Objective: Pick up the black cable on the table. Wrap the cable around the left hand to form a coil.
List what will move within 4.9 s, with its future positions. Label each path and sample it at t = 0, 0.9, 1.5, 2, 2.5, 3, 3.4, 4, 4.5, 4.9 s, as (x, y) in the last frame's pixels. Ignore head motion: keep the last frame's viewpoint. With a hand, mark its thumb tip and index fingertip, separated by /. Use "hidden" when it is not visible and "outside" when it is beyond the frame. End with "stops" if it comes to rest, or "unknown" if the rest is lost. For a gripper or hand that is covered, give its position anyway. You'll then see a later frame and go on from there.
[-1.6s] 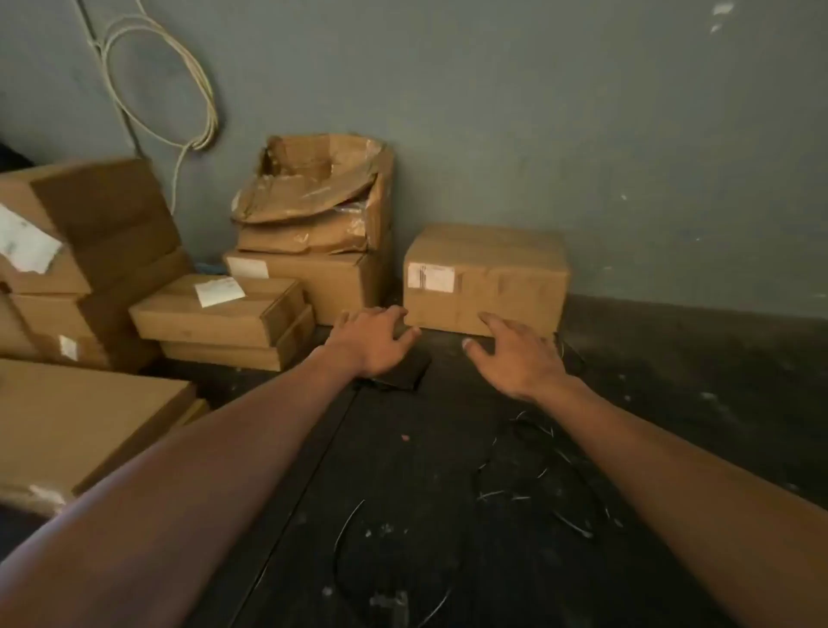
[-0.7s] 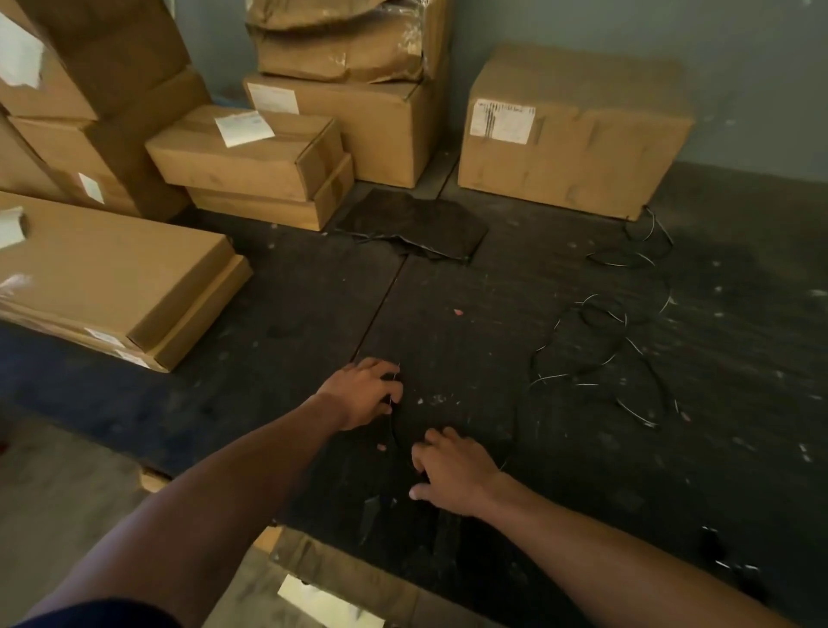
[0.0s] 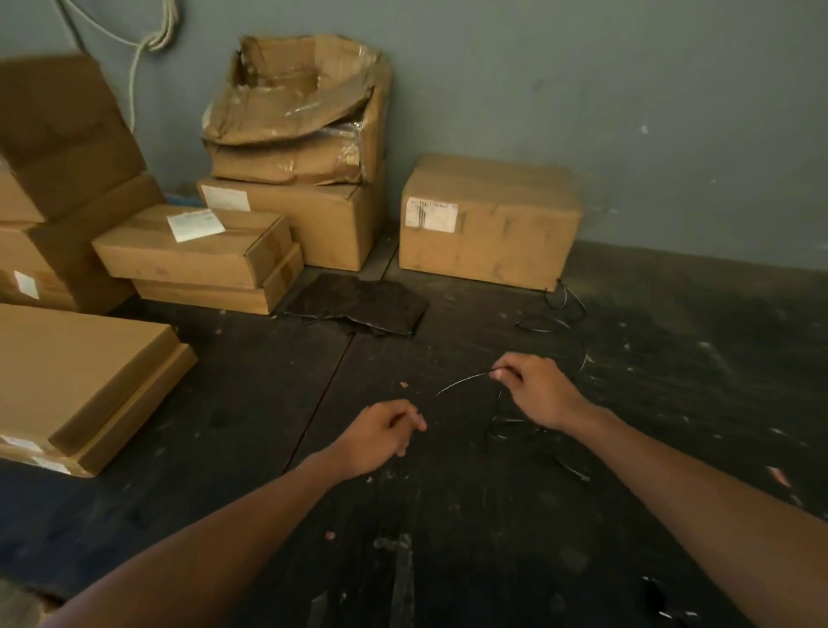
thin black cable: (517, 408) (590, 378) (635, 387) (559, 317) (585, 241) (610, 230) (584, 257) (490, 141) (487, 173) (520, 250)
left hand: (413, 414)/(422, 428) (552, 292)/(580, 301) (636, 218)/(684, 236) (539, 93)/(578, 84) (526, 231)/(551, 243) (564, 286)/(591, 310) (654, 219)/(727, 243) (473, 57)/(512, 35) (485, 129)/(524, 125) (534, 226)/(572, 236)
right hand: (495, 370)/(488, 375) (581, 283)/(559, 276) (593, 265)/(578, 253) (537, 319)/(511, 310) (607, 229)/(604, 247) (650, 165)/(638, 176) (616, 201)/(601, 221) (486, 258)/(475, 277) (537, 204)/(537, 229) (605, 135)/(600, 155)

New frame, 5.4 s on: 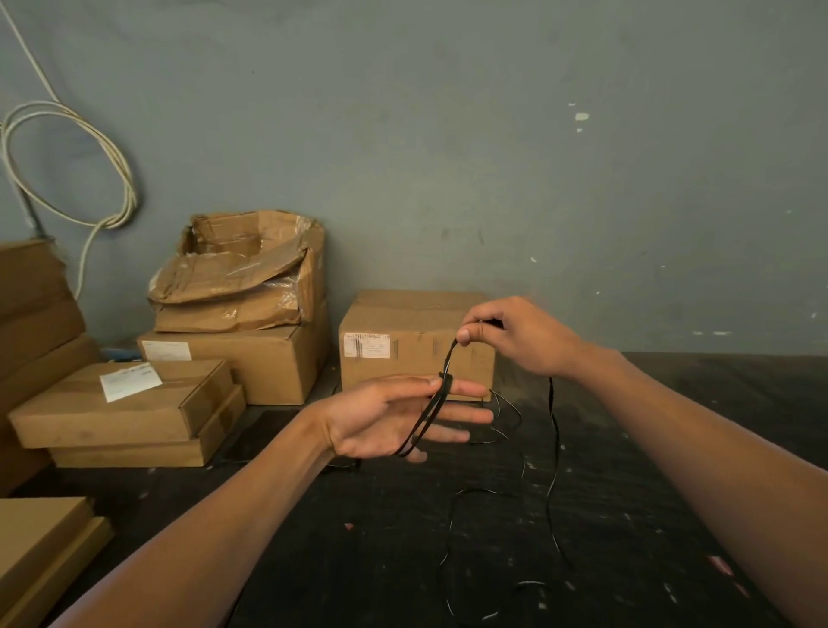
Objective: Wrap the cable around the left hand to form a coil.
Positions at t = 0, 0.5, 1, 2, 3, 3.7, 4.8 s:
thin black cable: (427, 412) (412, 349) (359, 331) (430, 423) (362, 338) (416, 411) (348, 315)
left hand: (443, 388)/(483, 395) (420, 307)/(460, 297) (347, 289)/(370, 275) (447, 388)/(485, 378) (349, 297)/(370, 283) (428, 373)/(460, 365) (336, 268)/(366, 246)
right hand: (455, 332)/(453, 343) (424, 406)/(412, 422) (377, 447)/(370, 456) (457, 327)/(463, 335) (381, 423)/(378, 442) (431, 330)/(450, 325) (370, 442)/(348, 439)

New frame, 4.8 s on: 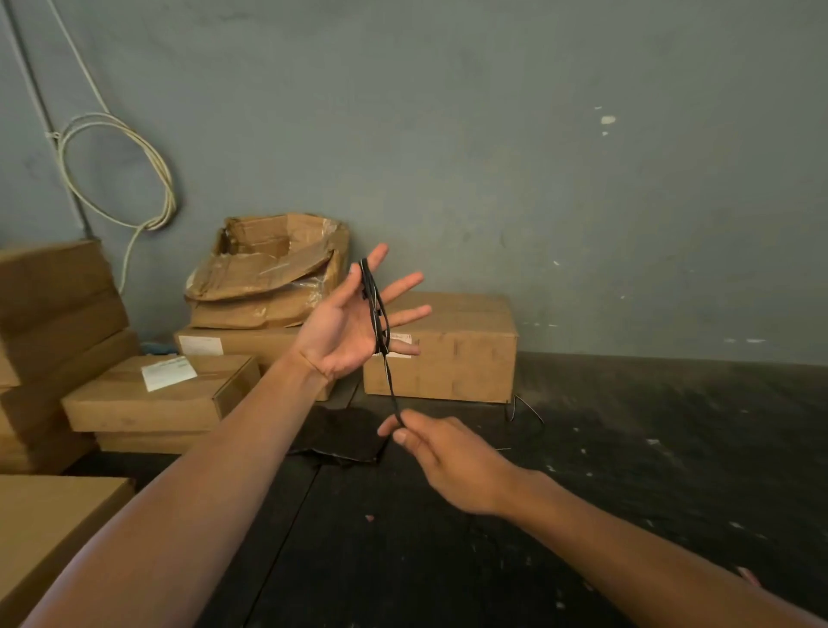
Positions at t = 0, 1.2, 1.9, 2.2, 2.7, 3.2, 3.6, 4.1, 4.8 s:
thin black cable: (376, 311) (438, 404) (383, 292) (375, 320) (417, 392) (448, 406) (438, 337) (394, 324) (425, 390)
left hand: (366, 266)/(395, 247) (456, 366)/(504, 361) (372, 250)/(400, 234) (366, 278)/(390, 266) (426, 360)/(453, 358) (464, 376)/(503, 370) (449, 299)/(499, 286) (392, 284)/(421, 273) (436, 357)/(468, 357)
right hand: (396, 430)/(375, 428) (477, 293)/(477, 300) (407, 431)/(389, 429) (408, 398)/(400, 416) (450, 317)/(460, 323) (477, 309)/(484, 322) (443, 399)/(430, 414) (381, 451)/(389, 483) (457, 314)/(472, 335)

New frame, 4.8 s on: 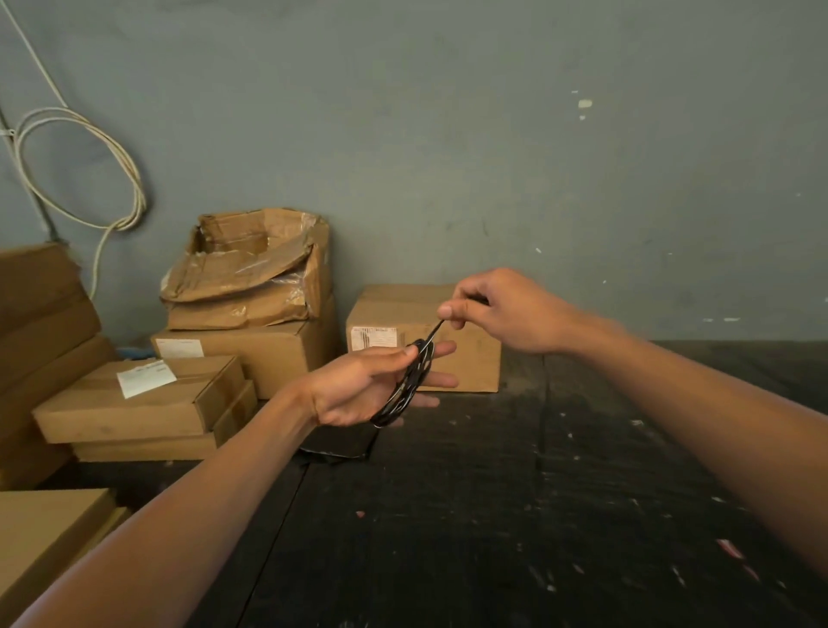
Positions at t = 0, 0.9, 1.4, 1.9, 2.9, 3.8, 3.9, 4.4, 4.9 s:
thin black cable: (406, 385) (383, 294) (363, 324) (418, 383) (394, 295) (404, 390) (410, 400) (436, 405) (448, 360)
left hand: (416, 351)/(449, 349) (383, 254)/(425, 237) (351, 285)/(381, 274) (423, 348)/(456, 346) (390, 254)/(429, 238) (416, 361)/(440, 362) (423, 373)/(452, 372) (448, 375)/(485, 376) (469, 325)/(515, 318)
right hand: (435, 306)/(452, 326) (408, 412)/(401, 434) (391, 406)/(390, 434) (441, 297)/(451, 322) (403, 407)/(400, 435) (457, 321)/(465, 332) (464, 309)/(470, 320) (495, 280)/(501, 294) (487, 354)/(475, 356)

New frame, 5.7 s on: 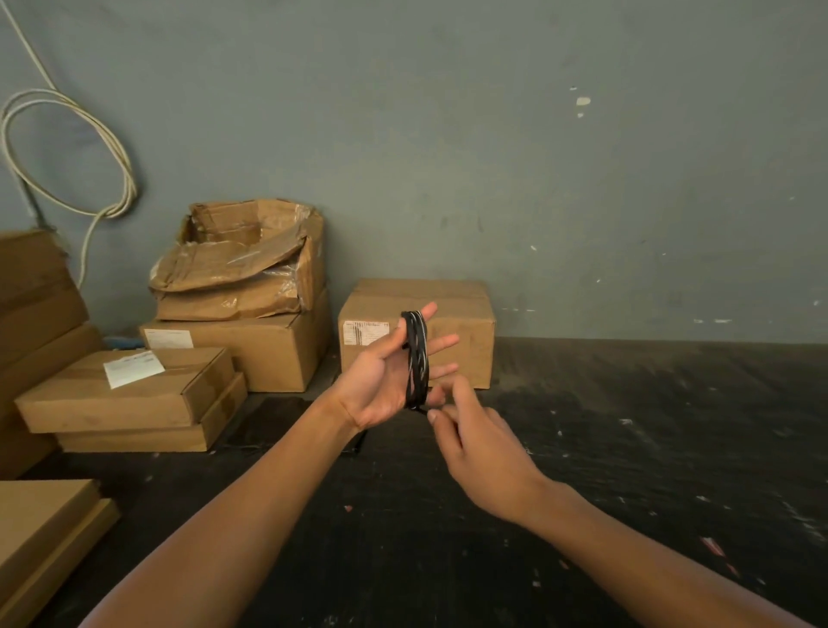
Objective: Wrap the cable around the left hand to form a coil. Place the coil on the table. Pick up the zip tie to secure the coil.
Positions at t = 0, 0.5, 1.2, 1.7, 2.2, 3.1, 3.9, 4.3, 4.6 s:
thin black cable: (417, 360) (439, 392) (447, 422) (481, 420) (495, 450) (510, 547) (510, 552) (510, 553) (510, 544)
short black tie strap: hidden hidden hidden hidden outside outside (526, 517) (513, 504) (516, 504)
left hand: (408, 320)/(439, 308) (433, 355)/(466, 343) (444, 382)/(478, 387) (483, 444)/(487, 402) (480, 454)/(492, 430) (484, 528)/(490, 508) (499, 521)/(519, 511) (507, 506)/(518, 515) (502, 502)/(511, 517)
right hand: (426, 412)/(421, 401) (440, 406)/(436, 409) (444, 424)/(438, 417) (484, 414)/(478, 414) (494, 439)/(493, 444) outside (522, 522)/(516, 494) (512, 512)/(508, 497) (518, 497)/(513, 496)

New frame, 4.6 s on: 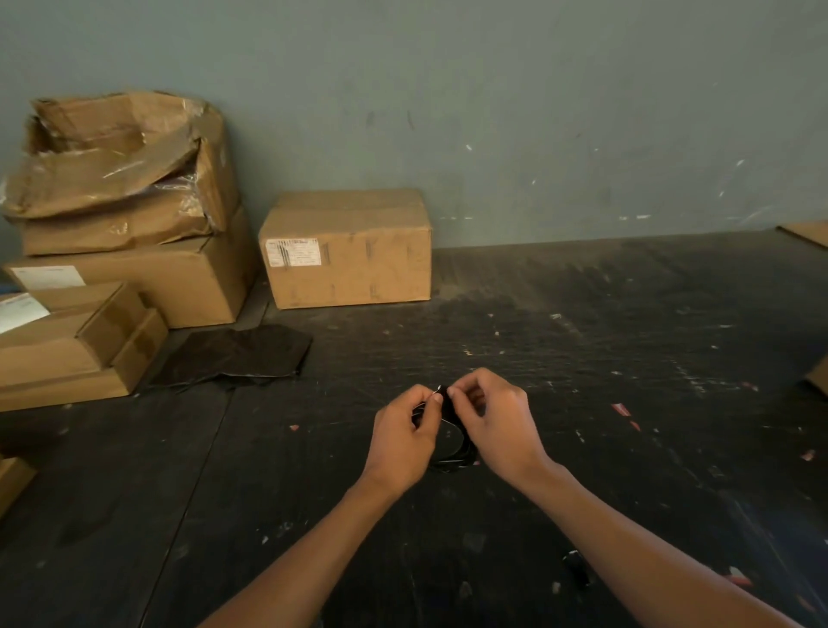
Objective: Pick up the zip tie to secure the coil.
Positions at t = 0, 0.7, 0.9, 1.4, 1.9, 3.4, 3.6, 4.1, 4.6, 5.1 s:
thin black cable: (446, 434) (443, 418) (429, 403) (425, 389) (448, 391) (438, 404) (446, 410) (449, 427) (446, 418) (440, 379)
short black tie strap: (444, 395) (444, 380) (433, 378) (447, 387) (437, 406) (437, 369) (442, 372) (442, 385) (457, 384) (476, 380)
left hand: (438, 398)/(447, 410) (431, 386)/(439, 399) (420, 377)/(426, 388) (399, 362)/(414, 355) (430, 370)/(439, 370) (424, 369)/(431, 373) (430, 375)/(438, 381) (432, 388)/(439, 398) (435, 383)/(439, 379) (422, 381)/(439, 378)
right hand: (452, 392)/(448, 391) (465, 375)/(461, 362) (447, 390)/(448, 377) (451, 397)/(449, 391) (428, 392)/(428, 390) (449, 411)/(438, 376) (450, 394)/(438, 378) (449, 394)/(450, 387) (464, 384)/(464, 374) (479, 380)/(482, 373)

